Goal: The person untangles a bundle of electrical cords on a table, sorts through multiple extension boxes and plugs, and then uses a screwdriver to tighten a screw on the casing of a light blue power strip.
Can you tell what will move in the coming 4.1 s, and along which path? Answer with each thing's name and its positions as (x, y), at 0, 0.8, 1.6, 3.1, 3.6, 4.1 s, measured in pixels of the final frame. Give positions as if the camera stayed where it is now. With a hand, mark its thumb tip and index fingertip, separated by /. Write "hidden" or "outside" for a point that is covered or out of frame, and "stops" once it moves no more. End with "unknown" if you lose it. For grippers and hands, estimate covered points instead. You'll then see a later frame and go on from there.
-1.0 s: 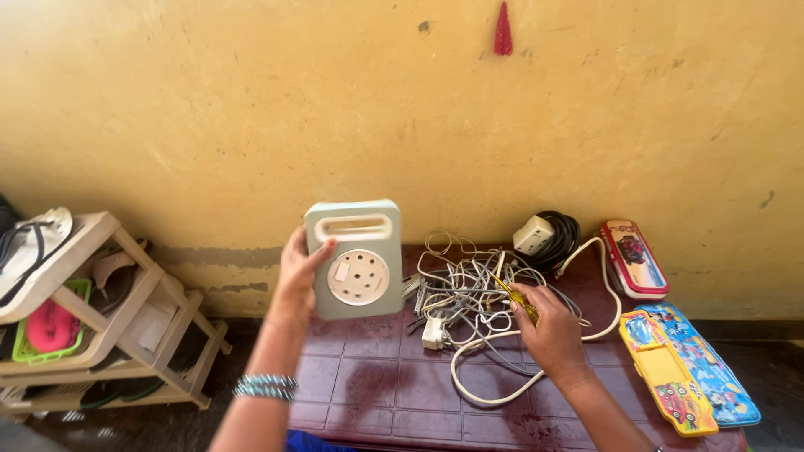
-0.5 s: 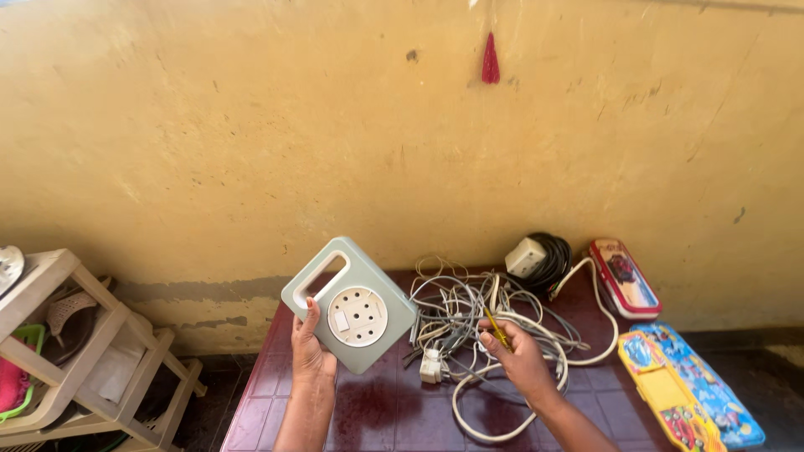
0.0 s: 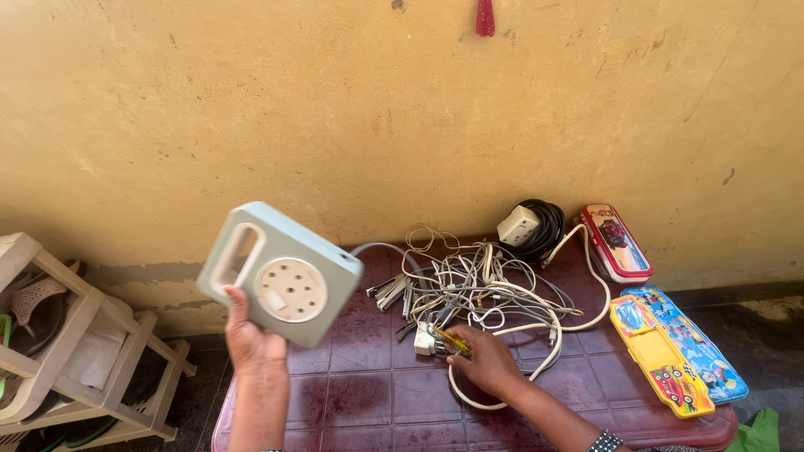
light blue power strip reel: (281, 275) (363, 302) (358, 301) (299, 298) (308, 309) (335, 326)
yellow screwdriver: (452, 340) (560, 254) (410, 359) (374, 306) (387, 310) (400, 314)
thick white cord: (550, 357) (567, 348) (566, 371) stops
left hand: (234, 286)/(245, 272) (341, 289)/(323, 278) (322, 272)/(322, 264) (258, 304)/(264, 276) (250, 311)/(271, 281) (276, 325)/(302, 282)
right hand: (446, 358)/(446, 340) (549, 257)/(560, 245) (409, 371)/(399, 342) (364, 317)/(365, 295) (363, 318)/(385, 302) (374, 332)/(388, 313)

